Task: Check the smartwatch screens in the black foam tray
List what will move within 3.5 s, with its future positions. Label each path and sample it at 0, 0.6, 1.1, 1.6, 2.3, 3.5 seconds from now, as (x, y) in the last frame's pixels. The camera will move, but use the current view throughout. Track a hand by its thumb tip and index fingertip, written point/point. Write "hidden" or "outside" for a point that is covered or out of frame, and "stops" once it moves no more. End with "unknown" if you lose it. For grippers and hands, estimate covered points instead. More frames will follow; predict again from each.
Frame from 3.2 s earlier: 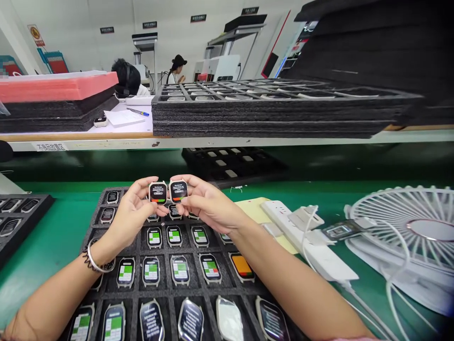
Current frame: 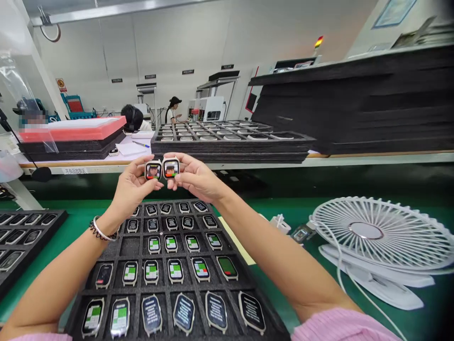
silver square smartwatch: (153, 170) (155, 215) (157, 219) stops
silver square smartwatch: (171, 169) (168, 213) (170, 217) stops
left hand: (163, 177)/(152, 154) (162, 215)/(156, 207) (162, 219)/(157, 212) (158, 222)/(155, 212) (154, 218)/(155, 210) (160, 229)/(155, 212)
right hand: (173, 175)/(165, 154) (168, 215)/(162, 207) (168, 218)/(165, 211) (170, 221)/(166, 211) (174, 221)/(166, 210) (172, 229)/(165, 212)

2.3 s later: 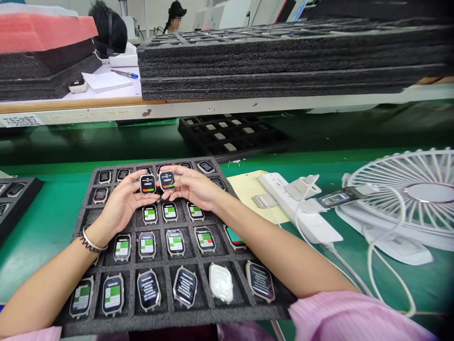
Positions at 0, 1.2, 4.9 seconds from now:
silver square smartwatch: (148, 184) (147, 187) (96, 226)
left hand: (145, 184)/(146, 172) (154, 198)/(146, 176) (103, 215)/(103, 189)
right hand: (171, 184)/(161, 170) (169, 196)/(160, 174) unknown

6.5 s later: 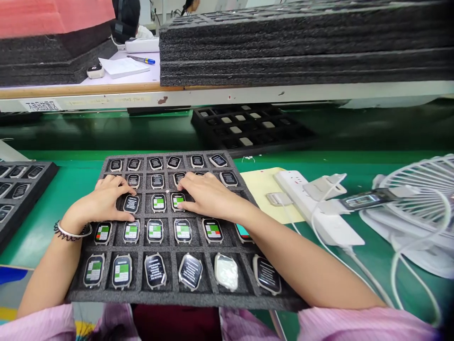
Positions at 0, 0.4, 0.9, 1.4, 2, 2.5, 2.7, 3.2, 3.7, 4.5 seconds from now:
silver square smartwatch: (159, 203) (160, 202) (158, 174) (157, 184) (160, 184) (157, 184) (157, 185) (158, 183) (169, 186) (152, 159)
silver square smartwatch: (178, 201) (178, 201) (180, 177) (178, 182) (178, 182) (177, 182) (175, 182) (177, 181) (178, 174) (225, 165)
left hand: (133, 216)/(134, 197) (159, 211)/(159, 195) (167, 187)/(158, 165) (164, 184)/(159, 173) (160, 187)/(160, 176) (159, 182)/(158, 175) (163, 185)/(158, 176) (162, 190)/(158, 171) (182, 211)/(182, 168) (172, 174)/(155, 138)
right hand: (180, 204)/(180, 193) (179, 210)/(180, 198) (180, 194)/(179, 167) (174, 184)/(170, 174) (173, 185)/(172, 174) (174, 189)/(170, 173) (172, 187)/(169, 174) (172, 185)/(169, 173) (176, 188)/(170, 166) (222, 207)/(196, 147)

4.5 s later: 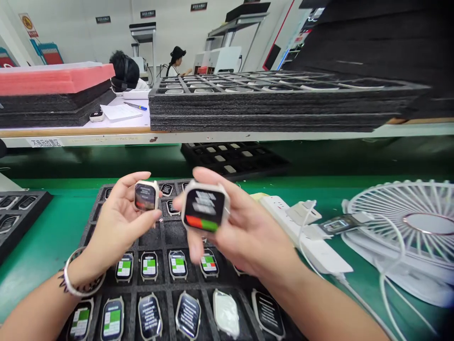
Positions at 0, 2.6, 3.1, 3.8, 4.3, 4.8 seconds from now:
silver square smartwatch: (146, 196) (170, 211) (168, 212) (154, 204) (155, 201) (158, 205)
silver square smartwatch: (204, 207) hidden hidden (175, 191) (171, 199) (174, 201)
left hand: (163, 210)/(149, 177) (165, 198)/(171, 199) (166, 210)/(168, 200) (159, 214)/(154, 194) (162, 212)/(154, 191) (158, 209)/(157, 194)

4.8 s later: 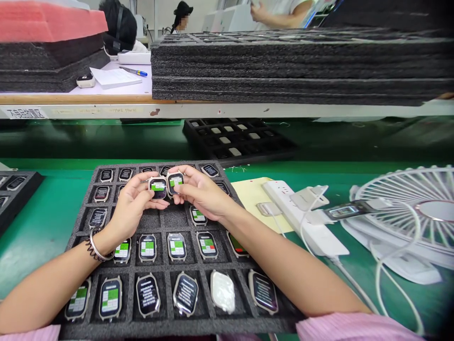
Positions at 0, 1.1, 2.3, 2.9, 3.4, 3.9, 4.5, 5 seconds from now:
silver square smartwatch: (157, 188) (157, 190) hidden (149, 156) (150, 180) (152, 185) (151, 190) (151, 191)
silver square smartwatch: (175, 183) (175, 183) hidden (178, 154) (171, 178) (171, 184) (170, 187) (169, 190)

